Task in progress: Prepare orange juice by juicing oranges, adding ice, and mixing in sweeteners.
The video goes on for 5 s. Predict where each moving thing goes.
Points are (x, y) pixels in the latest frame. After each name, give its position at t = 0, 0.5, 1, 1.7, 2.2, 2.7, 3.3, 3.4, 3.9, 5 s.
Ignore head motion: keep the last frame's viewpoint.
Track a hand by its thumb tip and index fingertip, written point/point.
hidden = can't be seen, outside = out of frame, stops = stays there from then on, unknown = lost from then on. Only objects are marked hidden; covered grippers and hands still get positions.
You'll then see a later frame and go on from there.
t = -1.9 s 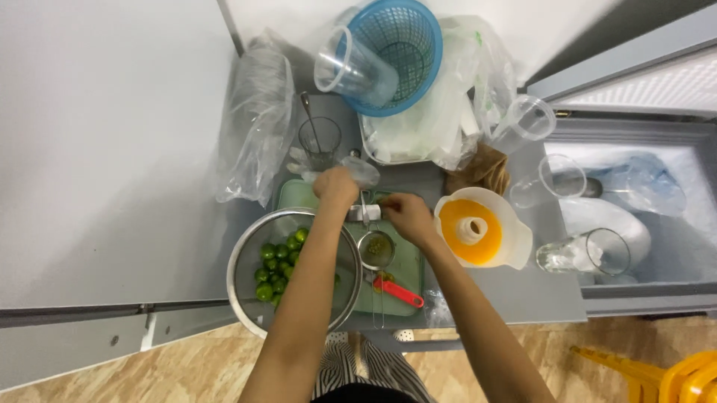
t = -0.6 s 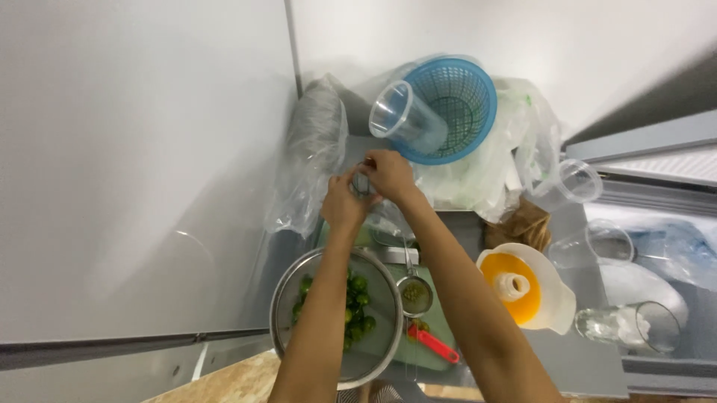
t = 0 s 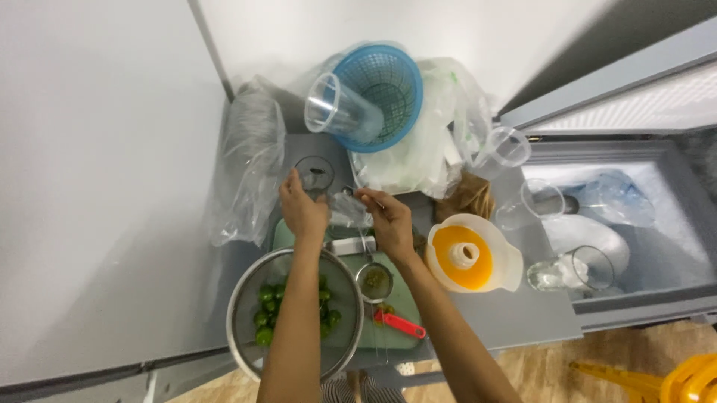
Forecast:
long metal spoon: (339, 186) (334, 187) (332, 187) (342, 187) (360, 188) (413, 219) (498, 270) (495, 271) (487, 272) (489, 272)
left hand: (324, 200)/(291, 172) (323, 197)/(291, 173) (322, 196)/(291, 173) (322, 196)/(292, 173) (322, 196)/(293, 173) (339, 188)/(313, 162) (428, 232)/(427, 221) (426, 231)/(427, 220) (421, 235)/(424, 223) (422, 234)/(421, 225)
right hand: (365, 202)/(359, 194) (362, 198)/(357, 192) (361, 198)/(355, 193) (373, 194)/(367, 190) (401, 195)/(391, 200) (461, 205)/(451, 211) (530, 265)/(517, 269) (517, 271)/(508, 272) (501, 276)/(496, 273) (526, 268)/(510, 271)

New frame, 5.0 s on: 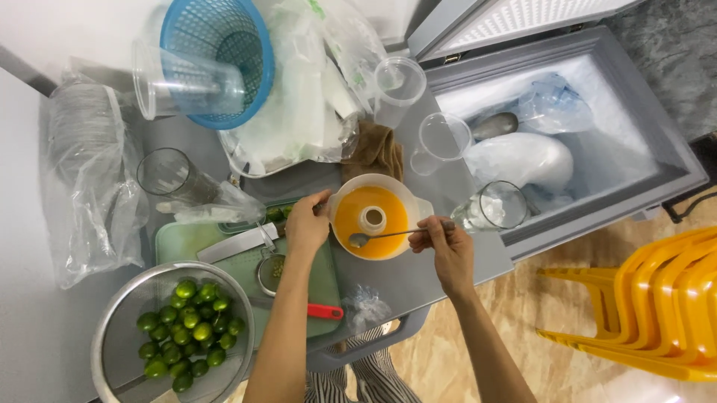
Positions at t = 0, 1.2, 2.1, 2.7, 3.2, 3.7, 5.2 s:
long metal spoon: (394, 234) (396, 238) (345, 274) (309, 300) stops
white plastic juicer bowl: (375, 217) (375, 217) (376, 216) (375, 216) (475, 189) (616, 195) (593, 196)
left hand: (328, 203)/(328, 192) (326, 207)/(326, 194) (298, 207)/(296, 191) (338, 207)/(336, 196) (413, 176)/(415, 170) (502, 211)/(504, 144) (499, 233)/(472, 148)
right hand: (434, 220)/(420, 226) (440, 222)/(424, 229) (318, 321)/(306, 285) (404, 224)/(412, 235) (534, 195)/(532, 196) (689, 195)/(687, 204) (619, 176)/(642, 193)

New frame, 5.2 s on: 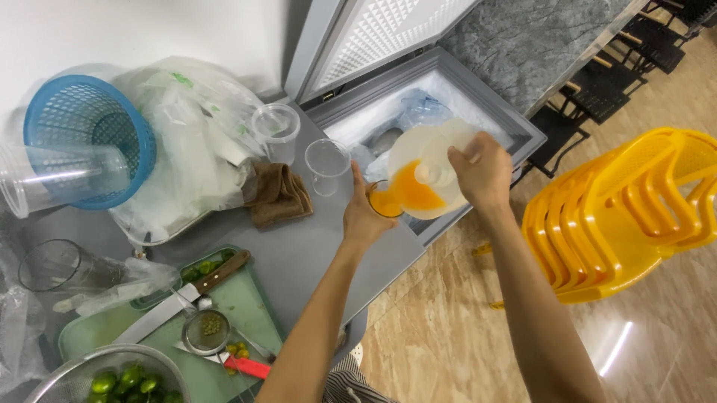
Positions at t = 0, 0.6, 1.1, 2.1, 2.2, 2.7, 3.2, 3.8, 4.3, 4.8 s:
white plastic juicer bowl: (431, 169) (415, 168) (395, 158) (389, 164) (389, 165) (415, 177) (320, 228) (293, 269) stops
left hand: (396, 223)/(349, 161) (399, 226)/(352, 165) (394, 219)/(339, 172) (380, 230)/(331, 181) (380, 229)/(331, 180) (370, 232)/(327, 180) (250, 244)/(242, 212) (197, 374)/(191, 340) unknown
right hand: (451, 151)/(470, 158) (428, 160)/(445, 132) (403, 182)/(412, 171) (401, 188)/(409, 174) (402, 188)/(409, 172) (431, 171)/(451, 145) (356, 222)/(356, 217) (311, 310)/(319, 290) unknown

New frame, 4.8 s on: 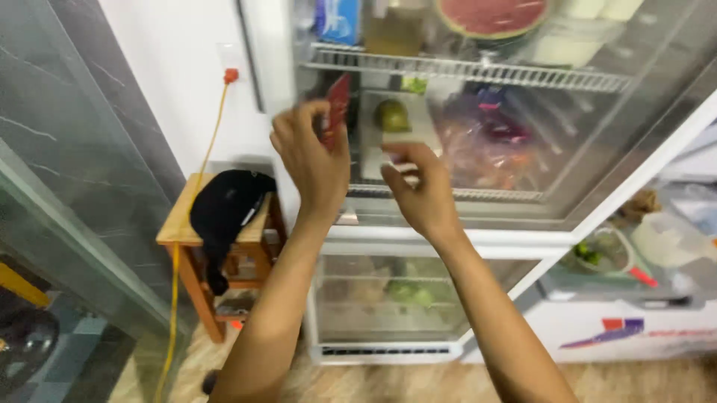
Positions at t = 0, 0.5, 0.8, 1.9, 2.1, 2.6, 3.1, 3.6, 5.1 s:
clear plastic measuring jug: (394, 28) (394, 28) (394, 28) (394, 28) (394, 28) outside (418, 24) hidden (415, 292)
upper glass fridge door: (476, 112) (456, 116) (445, 136) outside outside outside outside (668, 326) (433, 124)
left hand: (347, 128)/(329, 102) (278, 97)/(254, 67) (268, 127)/(250, 105) (380, 170)/(388, 119) (348, 94)/(350, 29) (357, 70)/(361, 14) (333, 33)/(366, 19) unknown
right hand: (386, 172)/(385, 153) (286, 135)/(268, 96) (258, 141)/(274, 107) (413, 148)/(437, 103) (383, 1)/outside outside outside unknown

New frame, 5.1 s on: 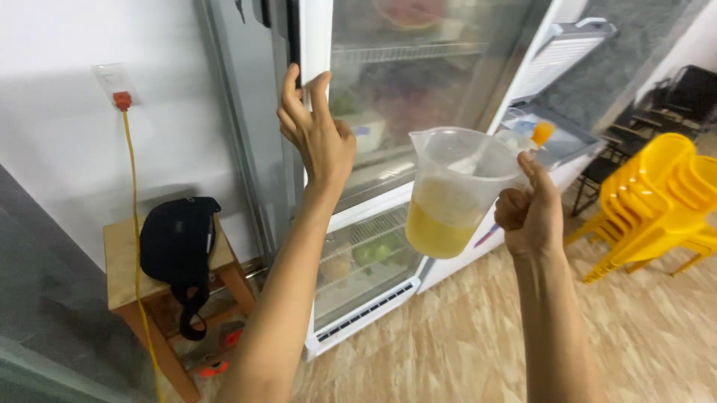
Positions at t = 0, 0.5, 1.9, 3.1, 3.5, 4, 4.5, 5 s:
clear plastic measuring jug: (455, 193) (486, 166) (588, 125) (582, 121) (584, 119) (585, 119) (586, 121) (582, 126)
upper glass fridge door: (409, 90) (375, 104) hidden hidden hidden hidden hidden hidden
left hand: (333, 128)/(327, 78) (450, 129)/(460, 106) (551, 126)/(542, 113) (554, 130)/(532, 113) stops
right hand: (528, 157)/(526, 173) (550, 139)/(541, 152) (606, 113)/(609, 119) (590, 105)/(602, 112) (590, 101)/(601, 109) (590, 100)/(603, 108) (592, 102)/(606, 108) (596, 106)/(602, 113)

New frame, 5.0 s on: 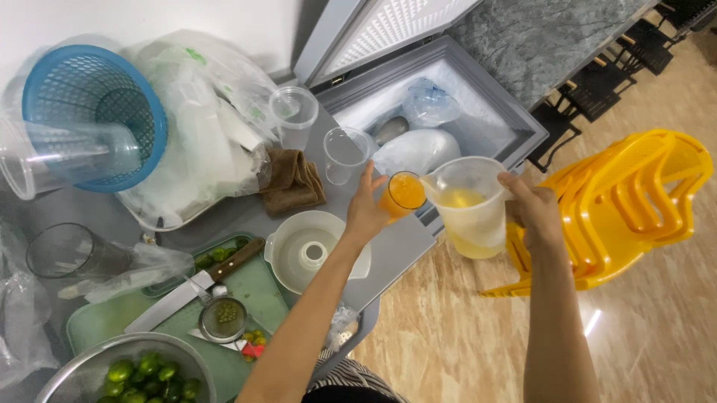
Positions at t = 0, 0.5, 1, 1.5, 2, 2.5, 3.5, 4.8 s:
long metal spoon: (254, 322) (254, 322) (254, 322) (254, 322) (254, 322) (254, 322) (286, 322) (466, 177)
clear plastic measuring jug: (470, 207) (471, 203) (301, 165) (258, 190) (271, 188) (253, 193) stops
left hand: (400, 214)/(367, 161) (394, 200)/(385, 151) (223, 195)/(193, 142) (204, 201)/(178, 177) (217, 209)/(200, 180) (186, 236)/(181, 217) (207, 263)/(207, 246) (428, 224)/(381, 170)
right hand: (504, 177)/(513, 201) (533, 186)/(519, 200) (346, 143)/(342, 146) (282, 162)/(279, 160) (295, 173)/(297, 181) (262, 190)/(277, 174) (274, 308)/(277, 295) (483, 180)/(472, 183)

